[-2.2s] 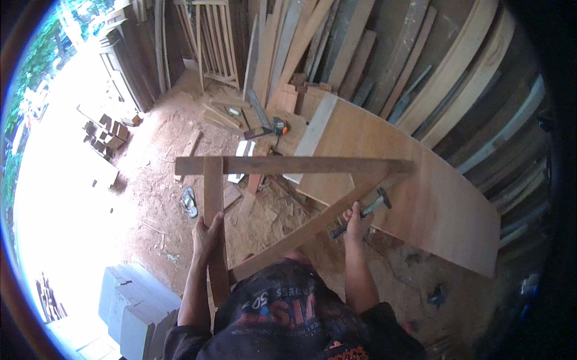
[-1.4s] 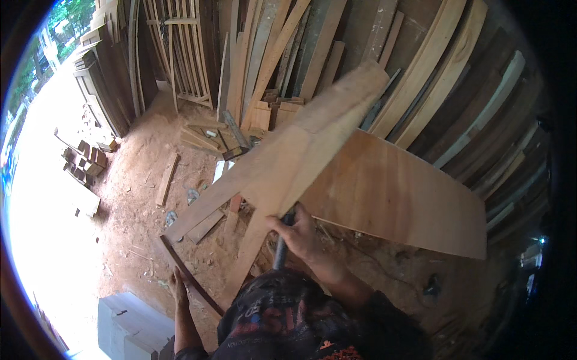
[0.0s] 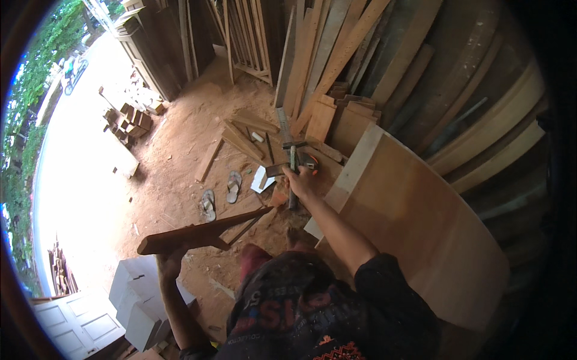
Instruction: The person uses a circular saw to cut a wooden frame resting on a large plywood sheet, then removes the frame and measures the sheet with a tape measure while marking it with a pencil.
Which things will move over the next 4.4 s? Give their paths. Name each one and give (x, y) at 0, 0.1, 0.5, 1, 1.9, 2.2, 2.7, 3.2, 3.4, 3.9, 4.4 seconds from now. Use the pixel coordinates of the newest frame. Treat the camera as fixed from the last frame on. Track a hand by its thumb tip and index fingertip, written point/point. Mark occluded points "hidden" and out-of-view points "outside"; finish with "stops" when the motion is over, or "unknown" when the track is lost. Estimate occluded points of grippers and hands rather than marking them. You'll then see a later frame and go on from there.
triangular wooden frame: (198, 236) (198, 231) (204, 207) (208, 180) (241, 155) (249, 155) stops
claw hammer: (293, 171) (288, 166) (281, 169) (278, 161) stops
dark pencil: hidden hidden hidden (272, 147) (344, 230) (362, 260) (395, 322) (403, 311) (403, 311) (395, 299) (397, 302)
large plywood sheet: (419, 225) (419, 225) (419, 225) (419, 225) (419, 225) (425, 240) (414, 249) (413, 244) stops
left hand: (185, 245)/(179, 232) (186, 243)/(181, 230) (194, 217)/(193, 206) (206, 190)/(207, 184) (241, 184)/(243, 185) (292, 193)/(296, 176) (295, 171)/(305, 155) (299, 231)/(297, 230) (303, 242)/(297, 243) (295, 228)/(289, 231) (280, 200)/(282, 207)
right hand: (285, 167)/(289, 176) (279, 164)/(283, 170) (277, 181)/(285, 172) (274, 160)/(279, 158) (334, 233)/(334, 237) (356, 256)/(357, 261) (393, 312)/(389, 310) (401, 304)/(401, 302) (403, 304)/(406, 302) (398, 293)/(393, 289) (400, 296)/(389, 293)

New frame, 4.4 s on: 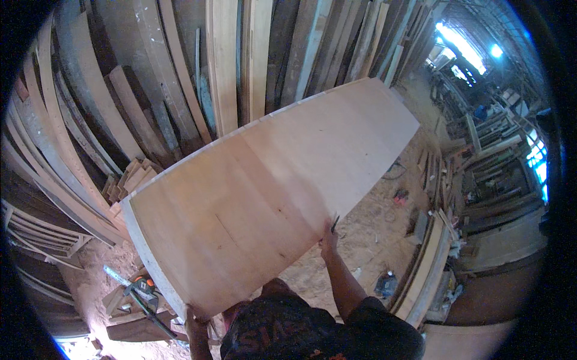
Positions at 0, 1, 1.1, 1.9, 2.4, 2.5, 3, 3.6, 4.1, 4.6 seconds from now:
dark pencil: (334, 223) (365, 209) (374, 199) (365, 210) (359, 219) (356, 226) (353, 226) (344, 215) (343, 214) (357, 208)
large plywood sheet: (284, 184) (287, 188) (292, 187) (273, 201) (281, 196) (280, 199) (282, 197) (277, 186) (269, 189) (270, 192)
left hand: (188, 308)/(197, 305) (220, 320)/(230, 319) (200, 314)/(207, 315) (193, 305)/(196, 300) (187, 315)/(187, 312) (182, 322)/(182, 316) (181, 329)/(181, 324) (172, 325)/(176, 314) (174, 307)/(176, 307) (186, 317)/(186, 319)
right hand: (329, 221)/(322, 228) (358, 212)/(353, 211) (361, 202)/(361, 195) (348, 220)/(354, 212) (352, 214)/(350, 217) (351, 219)/(347, 223) (347, 221)/(344, 232) (339, 209)/(338, 216) (338, 204)/(337, 209) (355, 207)/(354, 208)

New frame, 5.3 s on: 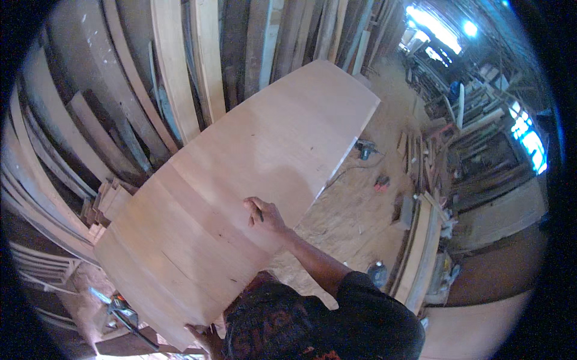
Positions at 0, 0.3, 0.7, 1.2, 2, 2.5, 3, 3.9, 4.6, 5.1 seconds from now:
dark pencil: (259, 212) (237, 188) (194, 141) (203, 146) (229, 136) (234, 173) (243, 215) (305, 241) hidden hidden
large plywood sheet: (239, 193) (237, 188) (245, 174) (253, 170) (233, 203) (228, 219) (224, 207) (260, 186) (244, 190) (270, 168)
left hand: (187, 327)/(191, 317) (196, 331)/(199, 327) (196, 318)/(198, 317) (190, 305)/(195, 304) (207, 337)/(205, 327) (212, 331)/(212, 325) (211, 329)/(213, 328) (191, 317)/(190, 313) (196, 335)/(196, 334) (183, 342)/(178, 346)
right hand: (247, 206)/(245, 203) (226, 187)/(227, 183) (187, 146)/(192, 138) (194, 149)/(200, 146) (219, 135)/(221, 134) (224, 137)/(221, 131) (230, 210)/(227, 205) (297, 235)/(302, 233) (302, 235)/(304, 232) (327, 225)/(322, 221)

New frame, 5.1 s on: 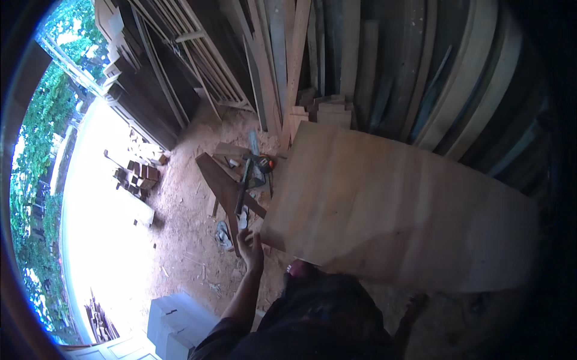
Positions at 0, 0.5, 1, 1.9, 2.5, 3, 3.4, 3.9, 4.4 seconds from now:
dark pencil: hidden hidden (360, 292) (342, 258) (401, 286) (377, 286) (397, 301) (397, 289) (441, 310)
orange and black tape measure: (265, 165) (268, 164) (247, 163) (321, 259) (359, 273) (355, 275) (352, 267) (337, 258) (310, 254)
left hand: (257, 232)/(247, 228) (276, 171)/(264, 153) (252, 173)/(252, 154) (325, 259)/(334, 247) (353, 268)/(359, 259) (359, 270)/(358, 267) (351, 262)/(350, 257) (337, 252)/(333, 248) (304, 234)/(302, 234)
right hand: (423, 298)/(424, 292) (384, 311)/(381, 308) (362, 285)/(365, 284) (327, 256)/(335, 246) (398, 277)/(404, 274) (381, 274)/(381, 271) (409, 290)/(405, 288) (405, 286)/(405, 283) (447, 300)/(443, 298)

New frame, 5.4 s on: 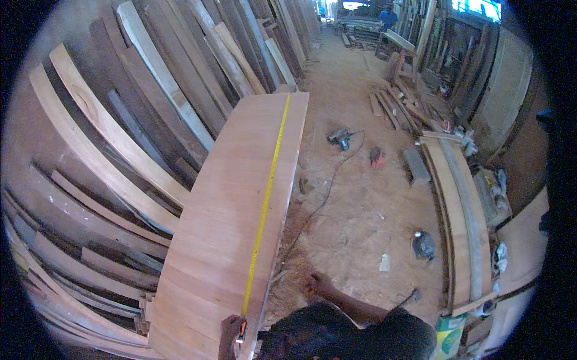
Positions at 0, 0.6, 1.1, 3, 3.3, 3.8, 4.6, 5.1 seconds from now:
dark pencil: (314, 279) (336, 272) (335, 277) (345, 287) (328, 290) (293, 312) (236, 327) (245, 333)
orange and black tape measure: (241, 330) (247, 295) (252, 291) (239, 355) outside outside outside outside
left hand: (242, 319)/(243, 322) (251, 284)/(251, 286) (257, 279)/(256, 284) (243, 344)/(243, 348) outside outside outside outside
right hand: (306, 276)/(306, 279) (330, 271)/(333, 272) (329, 275)/(332, 275) (337, 283)/(339, 284) (318, 286)/(318, 288) (277, 313)/(279, 310) (231, 337)/(231, 335) (241, 344)/(245, 343)

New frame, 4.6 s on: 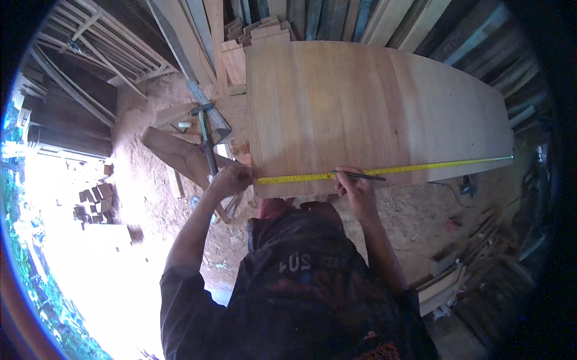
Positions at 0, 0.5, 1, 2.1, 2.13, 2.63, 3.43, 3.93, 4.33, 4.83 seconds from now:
dark pencil: (361, 175) (348, 185) (354, 189) (318, 210) (317, 209) (314, 192) (316, 185) (318, 181) (331, 179) (330, 183)
orange and black tape measure: (243, 178) (244, 182) (242, 182) (255, 195) (254, 194) (266, 191) (269, 188) (294, 182) (283, 184) (268, 189)
left hand: (254, 181)/(250, 179) (252, 181)/(251, 180) (249, 181)/(249, 180) (221, 195)/(223, 194) (221, 195)/(222, 194) (224, 189)/(224, 191) (225, 188)/(224, 193) (237, 183)/(237, 185) (233, 185)/(234, 183) (230, 191)/(232, 187)
right hand: (341, 174)/(338, 170) (327, 184)/(325, 186) (335, 188)/(333, 189) (310, 206)/(312, 202) (310, 205)/(311, 201) (308, 192)/(311, 189) (305, 183)/(305, 182) (306, 177)/(308, 173) (314, 174)/(309, 173) (310, 177)/(305, 178)

